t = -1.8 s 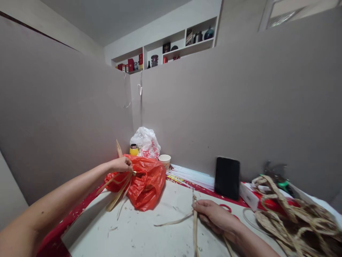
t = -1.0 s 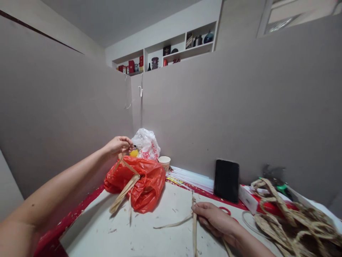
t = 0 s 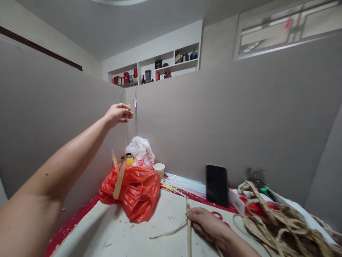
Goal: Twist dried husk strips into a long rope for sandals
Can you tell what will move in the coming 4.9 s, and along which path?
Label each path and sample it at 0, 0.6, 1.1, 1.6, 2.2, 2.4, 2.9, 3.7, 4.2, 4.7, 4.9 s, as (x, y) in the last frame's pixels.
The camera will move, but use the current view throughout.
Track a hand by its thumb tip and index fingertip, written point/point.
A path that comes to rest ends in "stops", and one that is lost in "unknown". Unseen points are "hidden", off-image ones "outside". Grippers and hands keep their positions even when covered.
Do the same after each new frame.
braided husk rope with loose ends: (189, 221) (189, 220) (188, 212) (191, 214) (193, 213) (192, 214) (193, 216) (189, 221) (186, 221) (190, 221) (191, 221)
thin dried husk strip: (127, 139) (160, 180) (155, 181) (156, 183) (156, 186) (156, 185) (167, 210) (178, 243) (154, 240) (178, 226) (164, 229)
bunch of dried husk leaves: (120, 180) (133, 176) (133, 176) (133, 176) (133, 176) (133, 176) (132, 174) (129, 176) stops
left hand: (131, 108)/(129, 108) (169, 156)/(165, 154) (189, 203)/(183, 202) (187, 207)/(187, 208) (188, 211)/(182, 202) (191, 214)/(183, 203) (155, 180)/(150, 184) (193, 233)/(184, 220) (169, 240)/(167, 236) (180, 228)/(178, 227) (183, 235)/(182, 224)
right hand: (184, 213)/(193, 222) (186, 213)/(193, 220) (188, 205)/(191, 210) (190, 200)/(190, 202) unknown

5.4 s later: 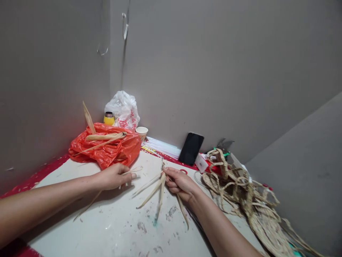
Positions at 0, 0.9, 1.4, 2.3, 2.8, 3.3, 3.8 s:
thin dried husk strip: (96, 197) (135, 198) (134, 196) (136, 199) (143, 197) (146, 195) (144, 190)
left hand: (138, 177)/(130, 185) (158, 165)/(157, 169) (161, 167)/(159, 166) (162, 174)/(161, 172) (162, 171)/(159, 171) (162, 170)/(160, 171) (159, 172)/(159, 172)

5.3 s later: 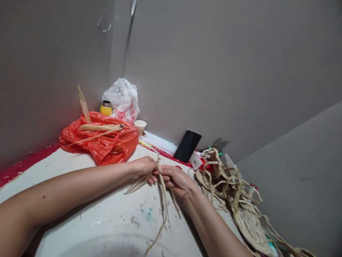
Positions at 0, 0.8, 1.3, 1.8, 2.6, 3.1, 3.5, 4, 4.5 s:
thin dried husk strip: (164, 211) (169, 210) (170, 215) (177, 216) (176, 221) (178, 215) (183, 215) (179, 219) (173, 217)
right hand: (158, 171)/(157, 173) (160, 174)/(161, 168) (159, 175)/(160, 168) (165, 174)/(168, 177) (156, 176)/(160, 187) (155, 170)/(156, 175) (158, 169)/(159, 177) (157, 171)/(160, 178) (156, 173)/(157, 176)

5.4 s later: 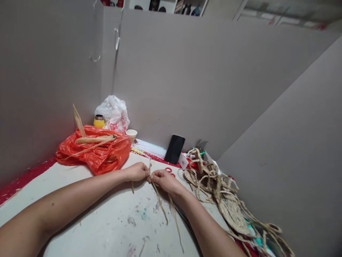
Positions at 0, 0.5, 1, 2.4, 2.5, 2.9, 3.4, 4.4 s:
thin dried husk strip: (174, 214) (179, 212) (151, 218) hidden hidden hidden hidden hidden
bunch of dried husk leaves: (95, 139) (95, 139) (95, 139) (84, 139) (86, 138) (95, 144) (118, 192) (118, 199)
left hand: (150, 175)/(150, 180) (152, 175)/(149, 179) (154, 174)/(149, 176) (113, 135)/(111, 135) (114, 137)/(112, 137) (121, 132)/(119, 130) (141, 170)/(141, 166) (144, 171)/(138, 177)
right hand: (149, 177)/(151, 182) (154, 179)/(159, 185) (149, 178)/(156, 188) (150, 174)/(154, 181) (150, 174)/(154, 181) (150, 174)/(154, 181) (150, 175)/(154, 183) (152, 174)/(153, 176)

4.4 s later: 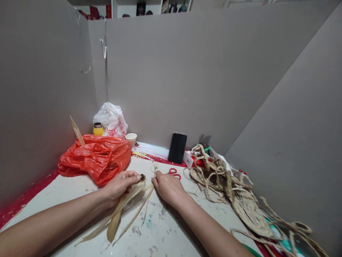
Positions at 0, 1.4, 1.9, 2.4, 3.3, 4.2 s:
bunch of dried husk leaves: (120, 208) (103, 222) (100, 224) (99, 229) (99, 238) outside
large scissors with orange and green handles: hidden (220, 248) (201, 237) (181, 225) (171, 231) (198, 233)
left hand: (143, 177)/(138, 183) (138, 193)/(138, 188) (138, 188)/(134, 185) (137, 193)/(135, 189) (138, 203)/(136, 199) (142, 221)/(130, 230)
right hand: (154, 178)/(157, 180) outside unknown

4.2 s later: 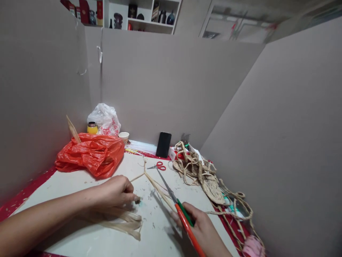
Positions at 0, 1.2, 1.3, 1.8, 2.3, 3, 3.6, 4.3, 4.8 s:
bunch of dried husk leaves: (119, 221) (119, 221) (119, 221) (133, 226) (136, 207) (121, 186) (121, 190) (124, 183) (104, 173)
large scissors with orange and green handles: (177, 204) (193, 193) (194, 193) (204, 201) (201, 204) (196, 196) stops
flat pale husk strip: hidden hidden hidden hidden hidden (138, 186) (137, 191) (142, 176) (183, 166)
left hand: (137, 198)/(128, 206) (82, 256)/(93, 254) (111, 240)/(125, 234) (129, 228)/(127, 226) (152, 180)/(146, 179) (139, 169)/(137, 169) (140, 169)/(137, 172) (135, 157)/(130, 162) (113, 168)/(107, 168)
right hand: (172, 214)/(180, 222) (194, 199)/(203, 212) (196, 200)/(205, 212) (214, 212)/(219, 216) (195, 192)/(192, 197) (142, 169)/(145, 171) (138, 172)/(140, 176) (154, 164)/(156, 166) (194, 147)/(194, 150)

